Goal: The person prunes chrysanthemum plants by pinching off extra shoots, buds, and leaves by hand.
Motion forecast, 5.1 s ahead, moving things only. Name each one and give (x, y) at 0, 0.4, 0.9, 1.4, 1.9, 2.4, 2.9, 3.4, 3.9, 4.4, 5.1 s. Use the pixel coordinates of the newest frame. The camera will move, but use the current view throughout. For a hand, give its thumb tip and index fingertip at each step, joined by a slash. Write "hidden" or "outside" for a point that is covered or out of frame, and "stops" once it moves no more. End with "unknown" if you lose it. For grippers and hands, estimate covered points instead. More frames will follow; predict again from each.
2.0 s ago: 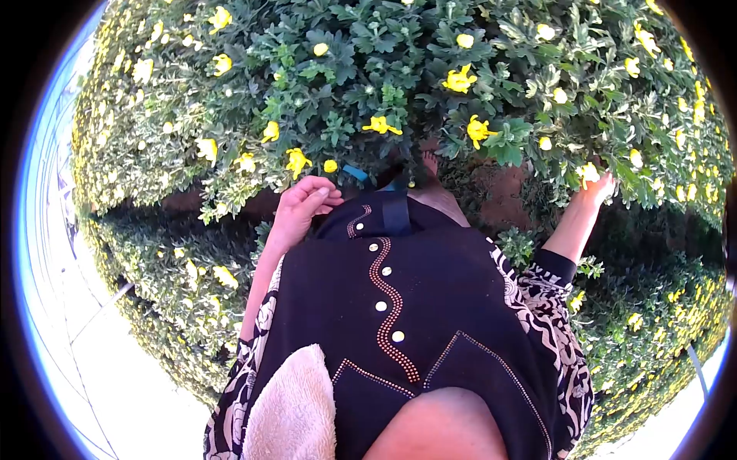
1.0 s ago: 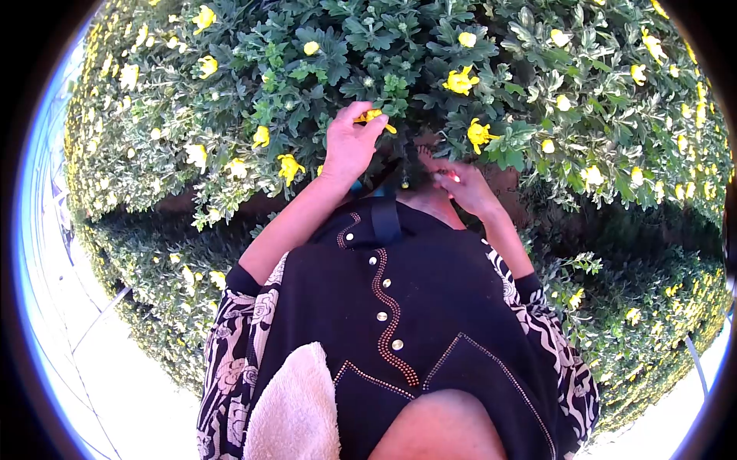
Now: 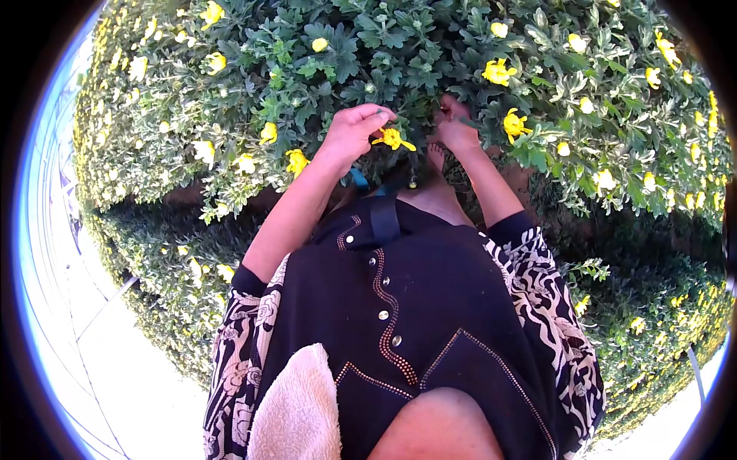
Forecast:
small green leaf cluster: hidden (438, 120) (438, 124) (448, 109) (413, 121) (419, 120) hidden hidden hidden hidden hidden
left hand: (389, 116)/(396, 118) (396, 114)/(404, 106) (396, 116)/(400, 115) (405, 121)/(405, 119) (396, 117)/(402, 116) (398, 117)/(396, 110) (355, 154)/(362, 153) (246, 136)/(255, 134) (227, 102)/(230, 90) (289, 87)/(297, 67) (280, 97)/(277, 84)
right hand: (428, 113)/(429, 103) (415, 127)/(407, 108) (415, 134)/(409, 120) (422, 109)/(424, 106) (416, 131)/(408, 112) (416, 128)/(413, 118) (393, 114)/(387, 103) (330, 41)/(357, 45) (340, 34)/(350, 40) (321, 54)/(319, 33) (313, 45)/(310, 38)

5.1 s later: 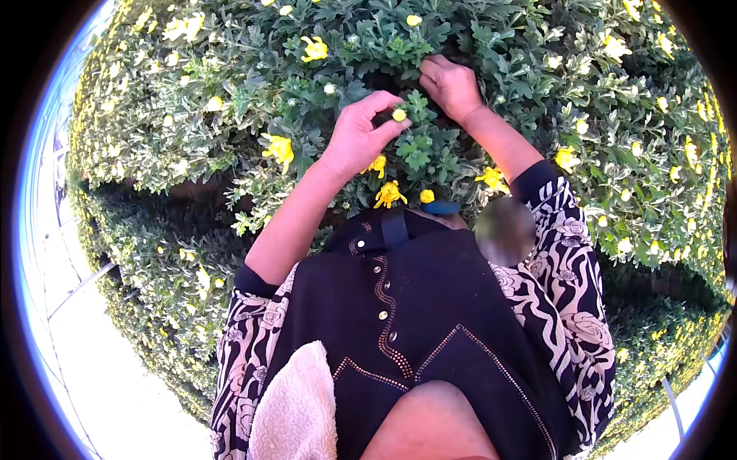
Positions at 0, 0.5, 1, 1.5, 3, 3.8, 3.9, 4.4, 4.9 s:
bunch of green chrysanthemum shoots: (415, 136) (415, 136) (415, 136) (415, 136) (373, 107) (426, 74) (440, 74) (441, 43) (445, 53)
left hand: (406, 126)/(404, 110) (384, 121)/(383, 106) (371, 118)/(372, 103) (368, 122)/(367, 110) (365, 100)/(366, 90) (358, 89)/(359, 79) (352, 90)/(354, 80) (386, 81)/(391, 72) (390, 68)/(384, 59)
right hand: (426, 75)/(424, 66) (396, 55)/(405, 38) (436, 59)/(445, 54) (446, 44)/(456, 41) (396, 96)/(392, 87) (411, 99)/(411, 95) (431, 95)/(431, 97) (418, 57)/(423, 47) (411, 74)/(414, 72)

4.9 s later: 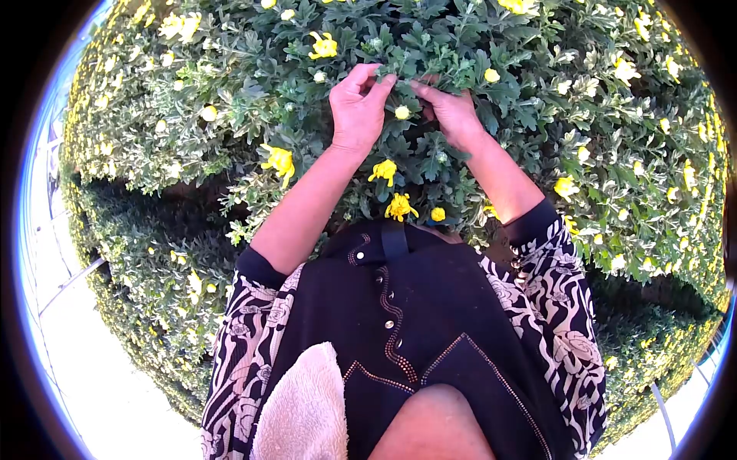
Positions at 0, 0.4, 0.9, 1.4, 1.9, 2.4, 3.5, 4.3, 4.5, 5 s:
bunch of green chrysanthemum shoots: (456, 71) (435, 69) (456, 65) (448, 70) (444, 70) (450, 55) (526, 155) hidden hidden hidden
short leafy chrysanthemum sprig: hidden hidden hidden hidden hidden (397, 72) (340, 67) hidden hidden hidden
left hand: (394, 80)/(389, 70) (394, 85)/(392, 77) (390, 79)/(390, 74) (394, 78)/(393, 81) (393, 75)/(397, 73) (391, 76)/(393, 56) (340, 78)/(339, 78) (195, 215)/(190, 201) (227, 231)/(225, 218) (287, 244)/(289, 236)
right hand: (415, 86)/(417, 84) (403, 91)/(410, 62) (425, 83)/(434, 79) (419, 91)/(419, 75) (415, 96)/(418, 70) (416, 86)/(418, 72) (460, 171)/(461, 149) (526, 187)/(520, 175) (492, 148)/(478, 140) (486, 150)/(483, 145)

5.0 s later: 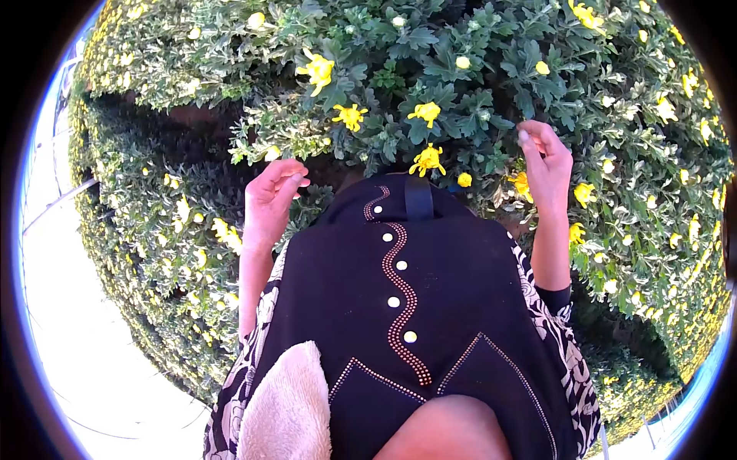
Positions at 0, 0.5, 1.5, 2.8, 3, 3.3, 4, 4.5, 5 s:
slender shoot with a small bud: hidden hidden hidden (453, 108) (450, 66) (393, 70) (323, 123) (430, 224) (440, 222)
left hand: (299, 174)/(302, 166) (362, 97)/(385, 81) (425, 81)/(435, 85) (448, 127)/(453, 125) (441, 91)/(450, 93) (371, 112)/(390, 123) (312, 161)/(325, 167) (406, 211)/(419, 205) (422, 208)/(428, 207)
right hand: (523, 135)/(521, 130) (426, 208)/(422, 215) (475, 202)/(480, 196) (494, 174)/(500, 172) (468, 235)/(474, 234) (453, 204)/(466, 199) (472, 176)/(471, 170) (467, 172)/(463, 176) (466, 187)/(466, 193)

